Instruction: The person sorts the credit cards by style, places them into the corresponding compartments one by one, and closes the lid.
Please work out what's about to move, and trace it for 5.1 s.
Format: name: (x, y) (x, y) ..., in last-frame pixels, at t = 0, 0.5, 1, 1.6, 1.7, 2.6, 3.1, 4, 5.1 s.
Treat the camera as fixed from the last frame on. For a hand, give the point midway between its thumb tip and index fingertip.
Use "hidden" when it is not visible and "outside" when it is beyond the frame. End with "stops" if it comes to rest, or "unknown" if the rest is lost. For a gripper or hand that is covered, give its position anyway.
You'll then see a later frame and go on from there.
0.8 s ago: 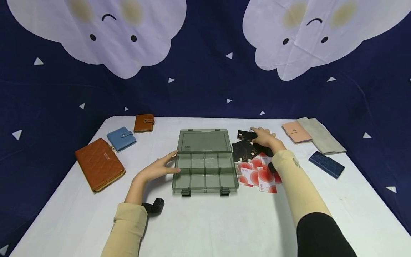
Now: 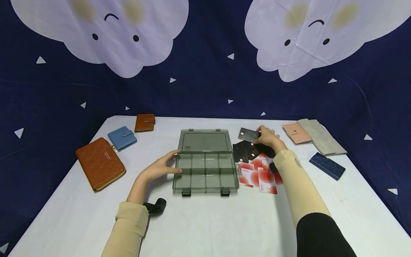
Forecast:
black credit card: (249, 136) (249, 130) (217, 136) (198, 156) (195, 155) (191, 163) stops
black credit card: (239, 152) (239, 152) (239, 152) (239, 152) (239, 152) (239, 152) (239, 152) (243, 149) (222, 152)
right hand: (256, 137) (256, 130) (226, 132) (205, 149) (204, 149) (200, 160) (228, 143) (243, 145) (228, 147)

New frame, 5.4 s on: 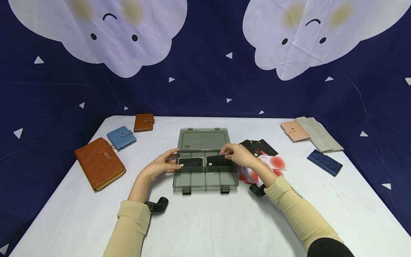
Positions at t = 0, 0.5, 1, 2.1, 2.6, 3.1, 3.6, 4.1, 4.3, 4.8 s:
black credit card: (248, 146) (248, 146) (248, 148) (246, 148) (231, 136) (208, 144) (191, 157) (191, 162) stops
right hand: (223, 156) (223, 158) (244, 141) (245, 144) (233, 127) (209, 137) (199, 150) (201, 156) (201, 157) (226, 141)

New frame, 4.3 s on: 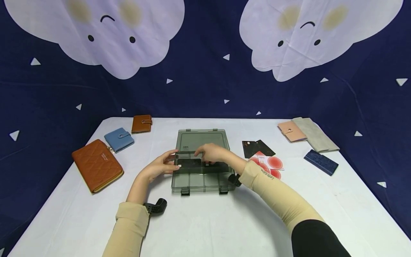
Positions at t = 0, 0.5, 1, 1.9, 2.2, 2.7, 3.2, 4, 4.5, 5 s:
black credit card: (250, 148) (250, 148) (249, 148) (247, 148) (246, 146) (241, 140) (220, 150) (217, 161) stops
black credit card: (258, 148) (258, 148) (258, 148) (258, 148) (258, 148) (258, 148) (258, 148) (258, 148) (254, 147) (245, 148)
right hand: (199, 158) (224, 142) (248, 147) (253, 154) (252, 150) (251, 137) (229, 148) (225, 157) (247, 150) (246, 153)

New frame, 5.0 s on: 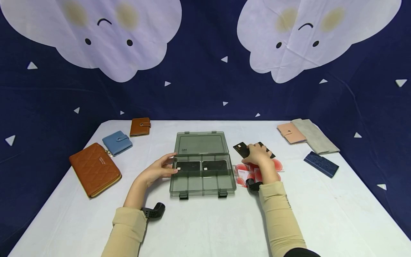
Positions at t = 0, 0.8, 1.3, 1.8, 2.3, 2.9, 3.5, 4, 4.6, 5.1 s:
black credit card: (244, 151) (242, 151) (230, 143) (196, 156) (187, 165) stops
black credit card: (267, 151) (267, 151) (267, 151) (267, 151) (267, 151) (267, 151) (264, 150) (262, 150) (262, 149) (259, 142)
right hand: (245, 155) (248, 151) (238, 141) (206, 152) (194, 159) (195, 160) (241, 146) (268, 153) (268, 154) (264, 141)

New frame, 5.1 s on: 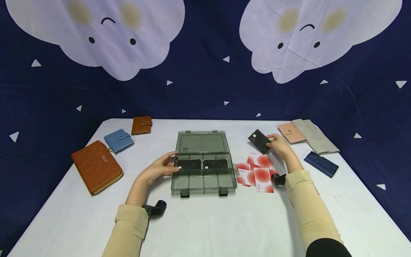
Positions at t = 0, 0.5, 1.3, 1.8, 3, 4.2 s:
black credit card: (260, 141) (239, 140) (216, 163) stops
red and white credit card: (260, 161) (260, 161) (260, 161) (260, 161) (260, 158) (220, 161)
right hand: (265, 141) (246, 138) (220, 160) (222, 160) (264, 159) (226, 156)

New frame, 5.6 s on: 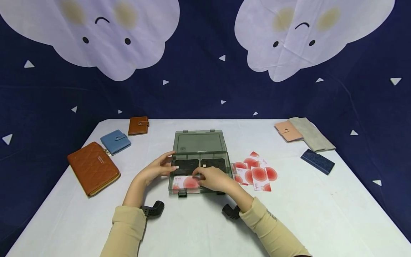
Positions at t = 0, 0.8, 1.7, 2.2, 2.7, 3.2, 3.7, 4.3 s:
red and white credit card: (261, 178) (261, 178) (261, 178) (259, 162) (229, 160) (217, 179) stops
right hand: (195, 180) (238, 162) (264, 176) (265, 153) (234, 156) (223, 174) (222, 177) (235, 165)

